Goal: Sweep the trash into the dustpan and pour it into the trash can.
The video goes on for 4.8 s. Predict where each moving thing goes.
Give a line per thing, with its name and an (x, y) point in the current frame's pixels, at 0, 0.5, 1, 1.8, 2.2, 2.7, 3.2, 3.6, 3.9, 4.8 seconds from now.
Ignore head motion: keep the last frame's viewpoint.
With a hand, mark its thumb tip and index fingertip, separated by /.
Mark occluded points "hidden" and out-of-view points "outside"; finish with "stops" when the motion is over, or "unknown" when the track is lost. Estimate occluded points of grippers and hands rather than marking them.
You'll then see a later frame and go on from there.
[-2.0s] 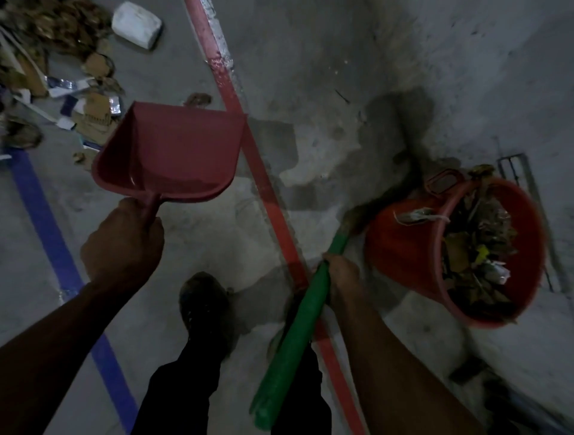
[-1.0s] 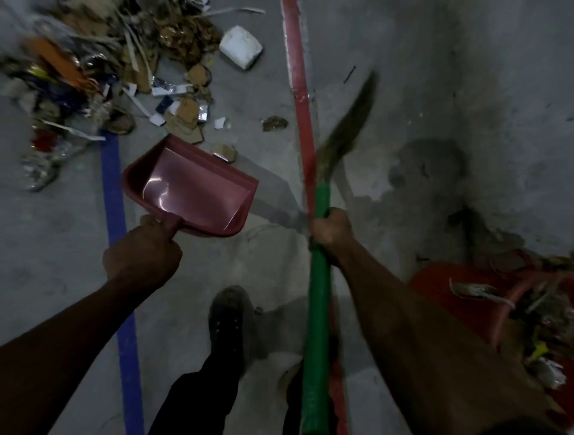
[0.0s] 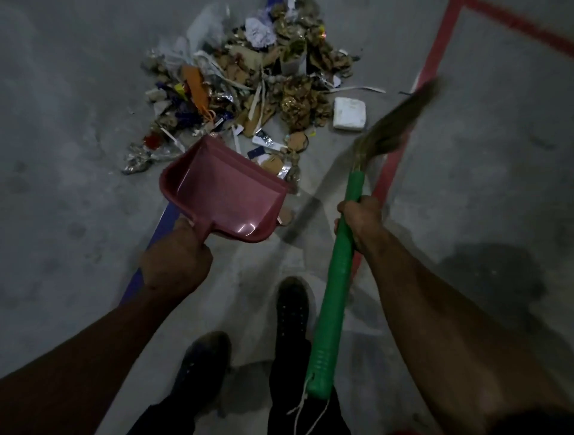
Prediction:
red plastic dustpan: (224, 191) (219, 187) (140, 305) outside outside (23, 388) outside outside outside outside
grass broom with green handle: (350, 211) (347, 194) (325, 260) outside (212, 428) (150, 296) (119, 270) outside outside (133, 331)
pile of cardboard, paper and plastic scraps: (247, 85) (247, 70) (234, 109) (257, 100) (257, 100) (257, 100) (220, 97) (183, 174) stops
left hand: (195, 243)/(182, 233) (201, 245)/(188, 242) (132, 372)/(107, 349) outside outside outside outside outside outside outside
right hand: (338, 208)/(345, 205) (337, 224)/(338, 212) (315, 285)/(322, 270) outside outside/(218, 417) (140, 307)/(147, 307) (125, 297)/(138, 290) outside outside (133, 352)/(141, 340)

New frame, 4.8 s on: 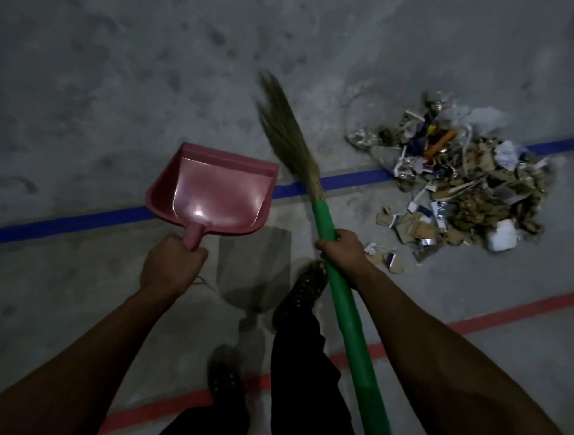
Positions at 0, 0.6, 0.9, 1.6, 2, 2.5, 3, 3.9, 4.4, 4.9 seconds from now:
red plastic dustpan: (215, 192) (356, 94) (381, 61) (380, 66) (385, 90) (428, 103) (442, 108) (426, 108) (428, 107) (436, 119)
grass broom with green handle: (328, 233) (456, 196) (469, 159) (461, 148) (460, 159) (471, 165) (461, 167) (431, 177) (451, 183) (464, 233)
pile of cardboard, paper and plastic scraps: (462, 175) (520, 141) (514, 128) (481, 154) (481, 154) (489, 151) (490, 156) (465, 165) (460, 158) (473, 169)
left hand: (201, 247)/(188, 253) (327, 138)/(313, 141) (347, 94)/(334, 95) (349, 57)/(345, 51) (360, 70)/(356, 66) (407, 94)/(403, 88) (424, 100)/(420, 93) (407, 97)/(406, 92) (412, 99)/(413, 92) (424, 104)/(428, 98)
right hand: (316, 244)/(320, 242) (445, 210)/(445, 211) (458, 183)/(455, 179) (428, 157)/(445, 164) (433, 162)/(447, 172) (449, 168)/(453, 174) (444, 168)/(450, 175) (415, 175)/(427, 187) (442, 179)/(456, 189) (452, 230)/(458, 239)

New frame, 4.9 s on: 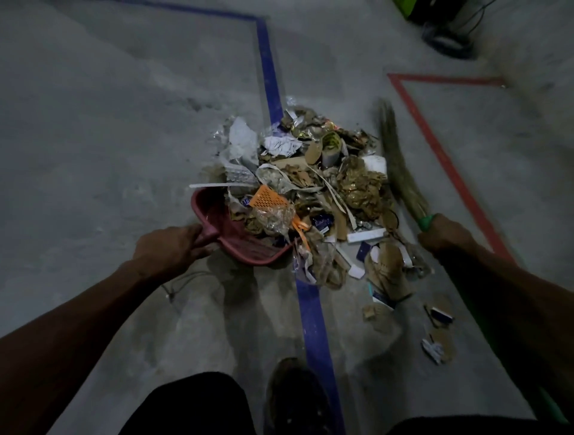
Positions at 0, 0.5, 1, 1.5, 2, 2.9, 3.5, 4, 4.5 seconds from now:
red plastic dustpan: (242, 226) (283, 219) (288, 221) (301, 219) (292, 216) (296, 215) (301, 213) (302, 215) (308, 210)
grass broom with green handle: (426, 222) (417, 240) (410, 224) (425, 243) (399, 222) (400, 198) (409, 222) (393, 224) (416, 238)
pile of cardboard, paper and plastic scraps: (309, 184) (311, 184) (309, 182) (309, 182) (299, 182) (299, 178) (297, 178) (294, 177) (299, 180)
left hand: (213, 242)/(200, 232) (266, 228)/(253, 220) (267, 233)/(257, 224) (288, 229)/(278, 220) (279, 231)/(265, 223) (276, 224)/(265, 214) (284, 221)/(272, 215) (280, 225)/(273, 220) (275, 231)/(267, 231)
right hand: (420, 235)/(432, 230) (415, 254)/(423, 238) (409, 239)/(416, 231) (417, 255)/(430, 237) (395, 236)/(402, 223) (396, 212)/(403, 201) (410, 239)/(411, 212) (395, 237)/(395, 209) (410, 249)/(418, 216)

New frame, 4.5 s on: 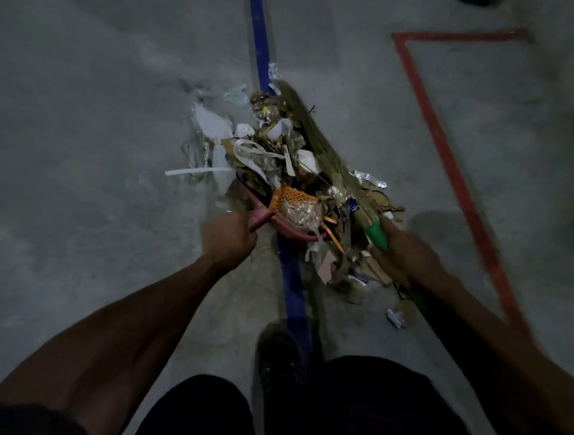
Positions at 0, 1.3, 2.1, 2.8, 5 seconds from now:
red plastic dustpan: (283, 208) hidden hidden hidden outside
pile of cardboard, paper and plastic scraps: (283, 170) hidden hidden hidden outside

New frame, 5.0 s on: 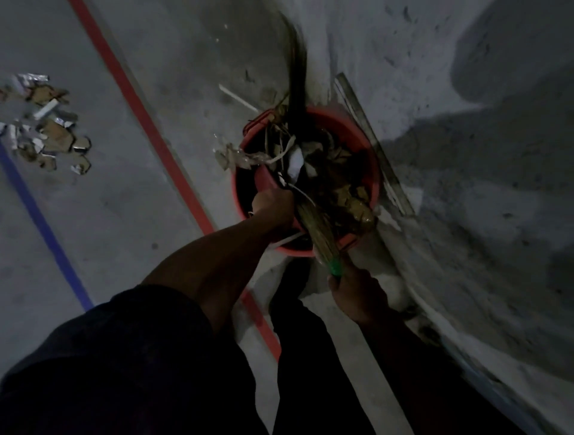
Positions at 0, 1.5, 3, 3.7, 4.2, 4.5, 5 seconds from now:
red plastic dustpan: (274, 178) (251, 185) (243, 218) (243, 220) (107, 336) outside outside
grass broom with green handle: (335, 265) (318, 276) (326, 305) (333, 290) (285, 417) outside (43, 332)
pile of cardboard, paper and plastic scraps: (309, 170) (327, 171) (332, 166) (331, 157) (325, 176) (315, 183) (315, 183)
left hand: (286, 211)/(283, 208) (257, 182)/(259, 173) (230, 237)/(240, 225) (226, 236)/(223, 223) (77, 376)/(88, 333) outside outside
right hand: (329, 273)/(340, 248) (309, 285)/(319, 267) (314, 309)/(321, 310) (319, 298)/(327, 294) (269, 431)/(276, 411) outside (29, 348)/(45, 331)

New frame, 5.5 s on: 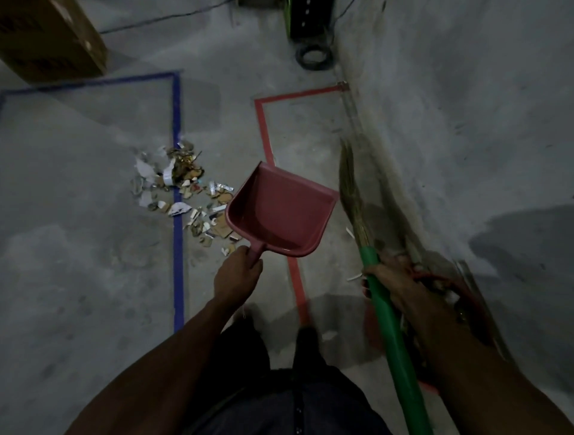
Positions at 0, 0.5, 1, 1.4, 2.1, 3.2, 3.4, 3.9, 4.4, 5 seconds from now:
red plastic dustpan: (282, 211) (286, 176) (301, 209) (302, 216) (298, 214) (268, 216) (251, 220) (218, 230) (192, 235) (154, 226)
grass broom with green handle: (370, 262) (341, 246) (342, 266) (357, 278) (334, 275) (311, 256) (287, 252) (286, 241) (245, 233) (212, 234)
left hand: (259, 259)/(252, 262) (261, 206)/(256, 206) (282, 230)/(277, 229) (286, 235)/(281, 234) (282, 235)/(277, 234) (253, 238)/(249, 236) (238, 244)/(234, 240) (207, 248)/(204, 245) (185, 256)/(180, 256) (144, 246)/(141, 246)
right hand: (363, 272)/(364, 269) (332, 255)/(337, 248) (331, 265)/(343, 264) (346, 273)/(357, 280) (322, 279)/(333, 273) (301, 258)/(311, 257) (281, 259)/(290, 249) (281, 247)/(284, 241) (241, 240)/(241, 229) (205, 237)/(211, 232)

